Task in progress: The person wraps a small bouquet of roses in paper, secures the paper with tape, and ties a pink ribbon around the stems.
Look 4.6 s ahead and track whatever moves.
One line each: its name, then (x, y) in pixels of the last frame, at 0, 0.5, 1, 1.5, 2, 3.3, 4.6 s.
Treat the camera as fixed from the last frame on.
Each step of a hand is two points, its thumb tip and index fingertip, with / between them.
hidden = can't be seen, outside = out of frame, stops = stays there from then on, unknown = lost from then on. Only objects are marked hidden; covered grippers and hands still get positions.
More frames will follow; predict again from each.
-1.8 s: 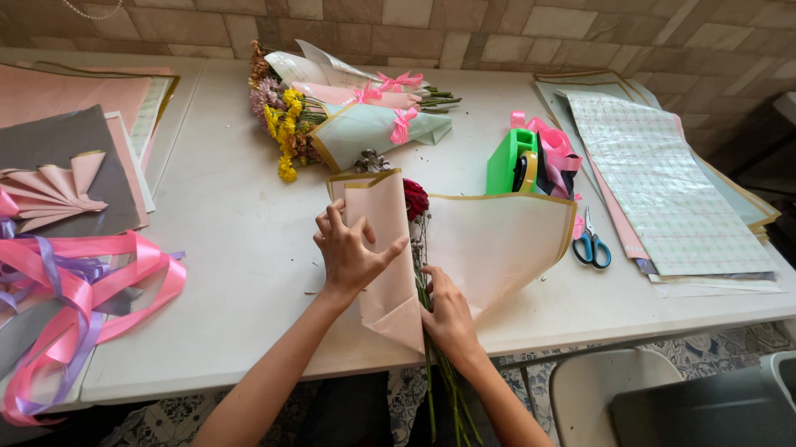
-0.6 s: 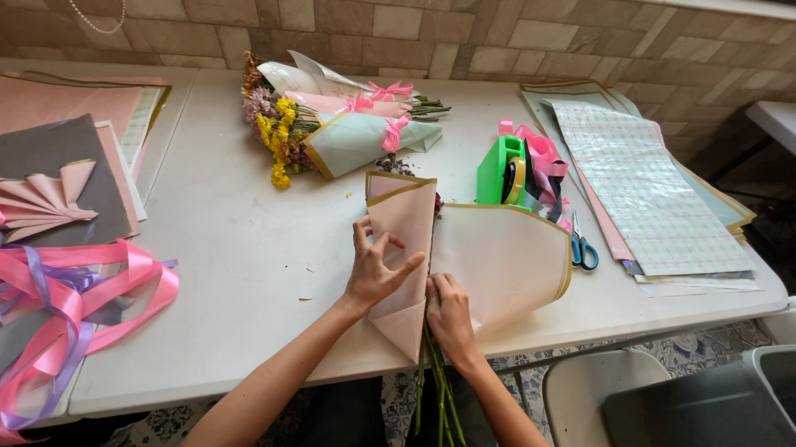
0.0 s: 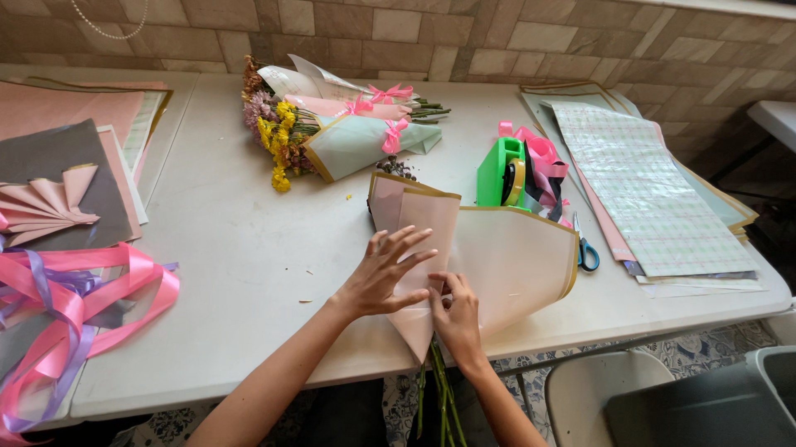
pale pink gold-edged wrapping paper: (454, 264) (458, 268) (457, 268) (457, 268) (461, 269) (398, 248) (387, 258)
left hand: (430, 294)/(437, 257) (446, 281)/(460, 248) (455, 242)/(434, 233) (421, 328)/(452, 287) (422, 333)/(447, 278) (400, 285)/(394, 246) (416, 316)/(425, 274)
right hand: (431, 288)/(428, 275) (416, 312)/(423, 279) (407, 333)/(424, 284) (407, 332)/(426, 287) (487, 317)/(553, 305) (408, 323)/(408, 292) (424, 313)/(425, 296)

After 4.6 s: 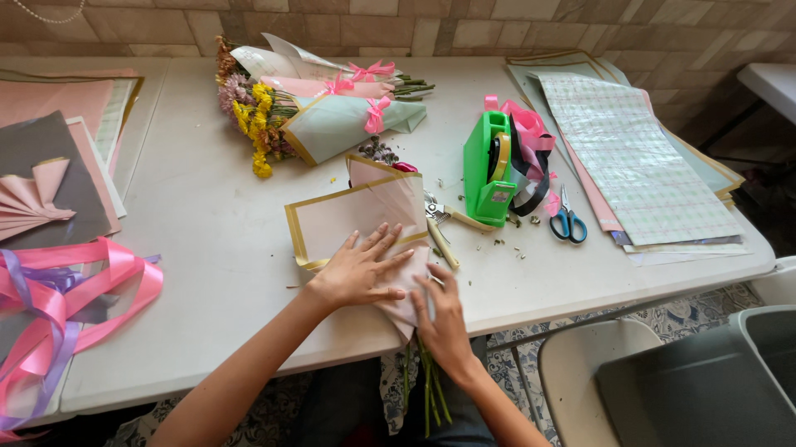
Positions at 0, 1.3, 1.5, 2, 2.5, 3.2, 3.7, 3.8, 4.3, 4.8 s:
bunch of roses with green stems: (407, 276) (402, 273) (402, 274) (401, 269) (400, 268) (402, 263) (394, 259) (395, 260) (392, 259) (398, 230)
pale pink gold-edged wrapping paper: (373, 240) (370, 235) (373, 232) (374, 230) (389, 231) (393, 227) (387, 227) (389, 226) (388, 234) (382, 205)
left hand: (405, 296)/(414, 254) (394, 284)/(386, 239) (389, 298)/(382, 253) (362, 279)/(376, 263) (368, 284)/(369, 269) (396, 251)/(386, 245) (413, 261)/(373, 244) (409, 257)/(366, 241) (407, 277)/(355, 245) (361, 210)/(389, 202)
right hand: (413, 293)/(413, 276) (399, 283)/(407, 265) (402, 282)/(408, 266) (407, 274)/(407, 262) (407, 273)/(405, 263) (412, 270)/(408, 255) (403, 269)/(401, 256) (403, 265)/(401, 255) (405, 263)/(411, 245) (405, 255)/(406, 215)

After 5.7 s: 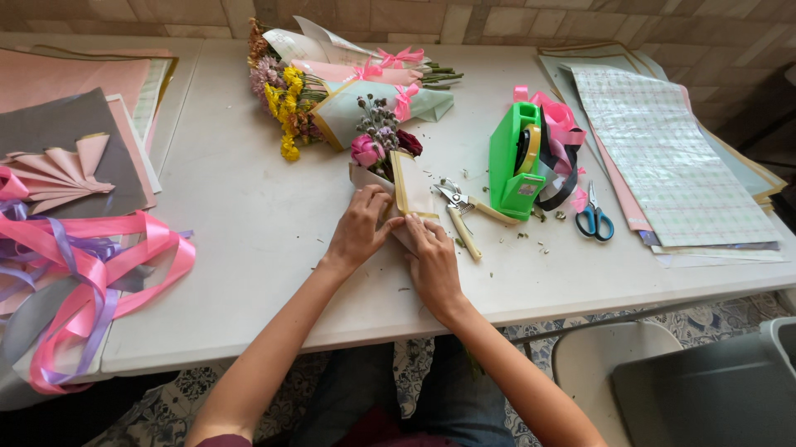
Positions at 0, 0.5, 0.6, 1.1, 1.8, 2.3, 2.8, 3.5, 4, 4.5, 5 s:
piece of clear tape: hidden hidden hidden hidden (539, 176) (528, 188) (528, 189) (513, 198) (418, 230) (417, 230) (414, 223)
left hand: (405, 219)/(389, 202) (398, 225)/(404, 208) (397, 227)/(406, 209) (403, 233)/(406, 216) (405, 236)/(406, 217) (404, 234)/(405, 217) (410, 221)/(397, 217) (409, 218)/(398, 214) (407, 220)/(413, 218) (414, 233)/(415, 221) (413, 233)/(414, 222)
right hand: (409, 254)/(408, 213) (441, 219)/(445, 208) (506, 187)/(507, 190) (529, 163)/(537, 172) (539, 175)/(539, 183) (527, 187)/(524, 198) (527, 189)/(529, 197) (507, 197)/(510, 200) (414, 233)/(417, 228) (415, 233)/(420, 226) (414, 225)/(416, 220)

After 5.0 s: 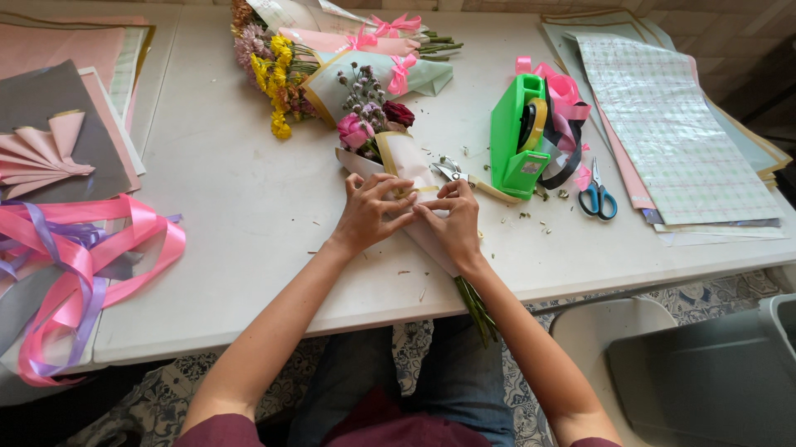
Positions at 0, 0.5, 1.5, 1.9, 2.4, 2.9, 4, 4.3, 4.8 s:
bunch of roses with green stems: (418, 206) (415, 207) (420, 208) (429, 208) (408, 207) (391, 224) (394, 217) stops
pale pink gold-edged wrapping paper: (414, 202) (411, 203) (412, 198) (414, 192) (394, 181) (380, 212) (386, 208) stops
left hand: (416, 214)/(417, 203) (417, 216)/(416, 203) (383, 196)/(357, 186) (422, 204)/(390, 183) (465, 245)/(428, 189) (459, 251)/(415, 207) (496, 168)/(474, 141) (581, 170)/(579, 164) (600, 133)/(601, 103)
right hand: (417, 206)/(419, 201) (423, 201)/(428, 194) (393, 245)/(420, 187) (428, 231)/(432, 179) (428, 224)/(418, 196) (414, 238)/(407, 234) (523, 194)/(519, 197) (584, 159)/(580, 166) (610, 110)/(612, 113)

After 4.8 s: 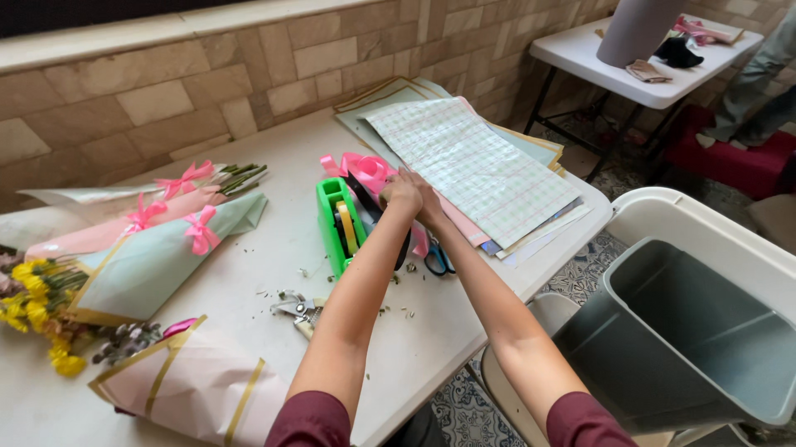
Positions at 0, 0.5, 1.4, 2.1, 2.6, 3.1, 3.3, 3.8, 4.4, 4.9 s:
bunch of roses with green stems: (224, 404) (224, 404) (224, 404) (224, 404) (240, 408) (206, 423) (191, 441) (199, 445) outside outside
pale pink gold-edged wrapping paper: (211, 397) (211, 397) (211, 397) (211, 397) (227, 400) (196, 416) (181, 432) (187, 438) outside outside
pink satin ribbon: (371, 174) (369, 176) (402, 225) (396, 283) (384, 295) (371, 309) (369, 311) (369, 317) (278, 382) (256, 397)
left hand: (413, 196)/(401, 170) (403, 185)/(405, 181) (394, 241)/(390, 247) (241, 441)/(166, 439) (256, 419)/(232, 415) (210, 434)/(219, 421) (207, 437)/(221, 429) outside outside outside
right hand: (402, 183)/(405, 184) (392, 192)/(397, 189) (402, 243)/(389, 226) (324, 338)/(322, 335) (284, 376)/(278, 372) (260, 402)/(237, 391) (261, 403)/(239, 389) (267, 409)/(243, 390) (284, 378)/(293, 364) (297, 345)/(284, 339)

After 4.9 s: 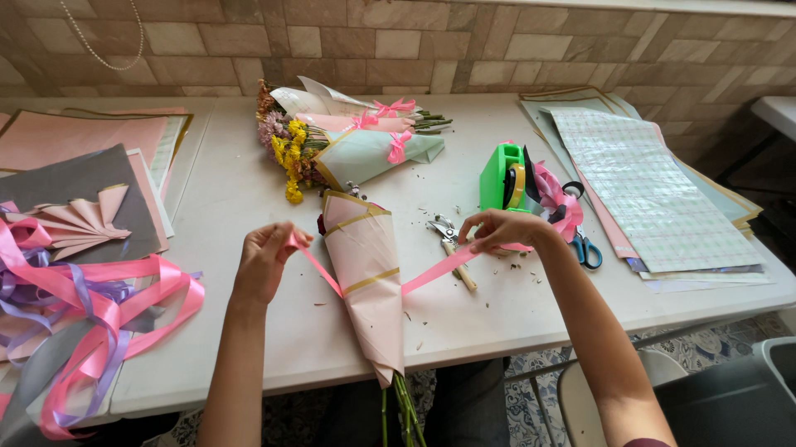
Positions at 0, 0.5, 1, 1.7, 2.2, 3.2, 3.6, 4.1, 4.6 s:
pink satin ribbon: (423, 277) (400, 249) (399, 233) (390, 226) (393, 230) (414, 221) (398, 227) (387, 249) (392, 266)
left hand: (289, 222)/(296, 244) (394, 193)/(400, 168) (403, 208)/(395, 171) (398, 223)/(391, 184) (391, 165)/(393, 143) (419, 218)/(418, 183) (405, 203)/(401, 200) (376, 231)/(380, 224) (284, 272)/(297, 259)
right hand: (472, 254)/(460, 246) (427, 243)/(414, 236) (399, 203)/(398, 203) (451, 184)/(443, 181) (419, 202)/(419, 193) (405, 192)/(399, 187) (404, 224)/(407, 199) (434, 197)/(431, 196) (461, 169)/(455, 168)

